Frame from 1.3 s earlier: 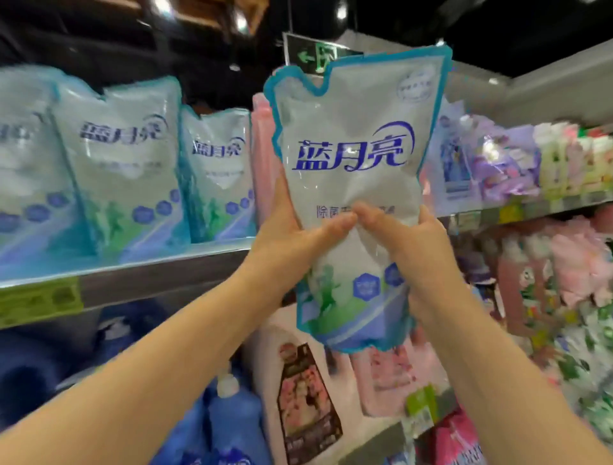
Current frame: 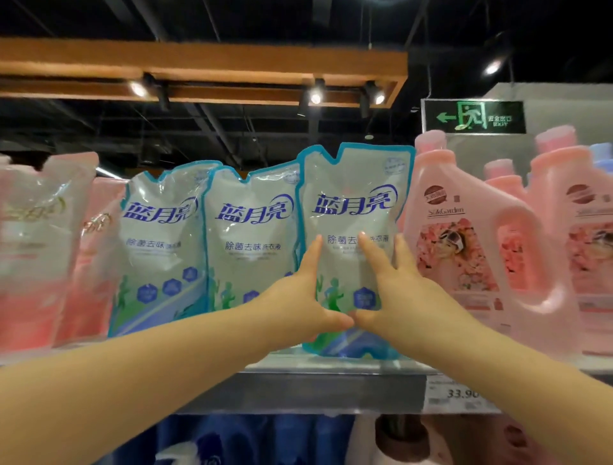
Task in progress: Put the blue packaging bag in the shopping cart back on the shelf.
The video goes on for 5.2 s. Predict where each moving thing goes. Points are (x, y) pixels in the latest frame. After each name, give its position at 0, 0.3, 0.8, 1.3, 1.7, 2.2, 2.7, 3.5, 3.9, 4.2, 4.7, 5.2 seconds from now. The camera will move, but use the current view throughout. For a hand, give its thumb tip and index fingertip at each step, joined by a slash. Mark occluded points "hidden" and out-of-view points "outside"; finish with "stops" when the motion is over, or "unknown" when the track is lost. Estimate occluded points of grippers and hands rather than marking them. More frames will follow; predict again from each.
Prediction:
left hand: (352, 318)/(319, 225) (344, 317)/(320, 243) (300, 294)/(317, 266) (287, 330)/(303, 315) (293, 327)/(301, 318) (286, 328)/(299, 316) (264, 279)/(293, 263) unknown
right hand: (345, 311)/(356, 227) (340, 313)/(354, 232) (344, 309)/(357, 234) (343, 317)/(354, 240) (342, 318)/(352, 242) (340, 322)/(351, 243) (311, 316)/(333, 242) unknown

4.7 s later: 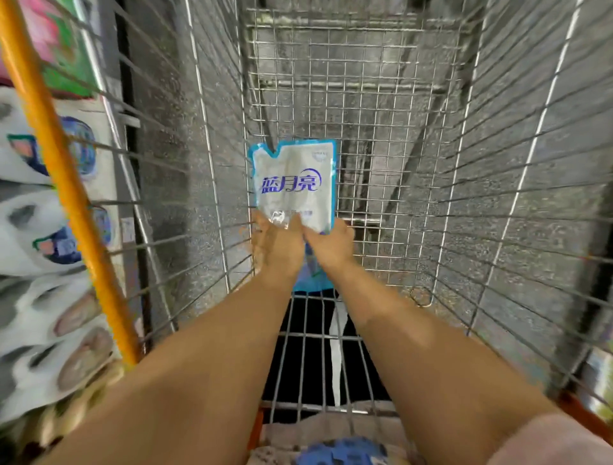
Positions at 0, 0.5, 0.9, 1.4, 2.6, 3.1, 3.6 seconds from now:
blue and white detergent pouch: (297, 213) (322, 227) hidden hidden hidden hidden hidden
left hand: (296, 214)/(254, 210) (309, 223)/(322, 234) unknown
right hand: (286, 218)/(316, 225) (317, 226)/(331, 207) unknown

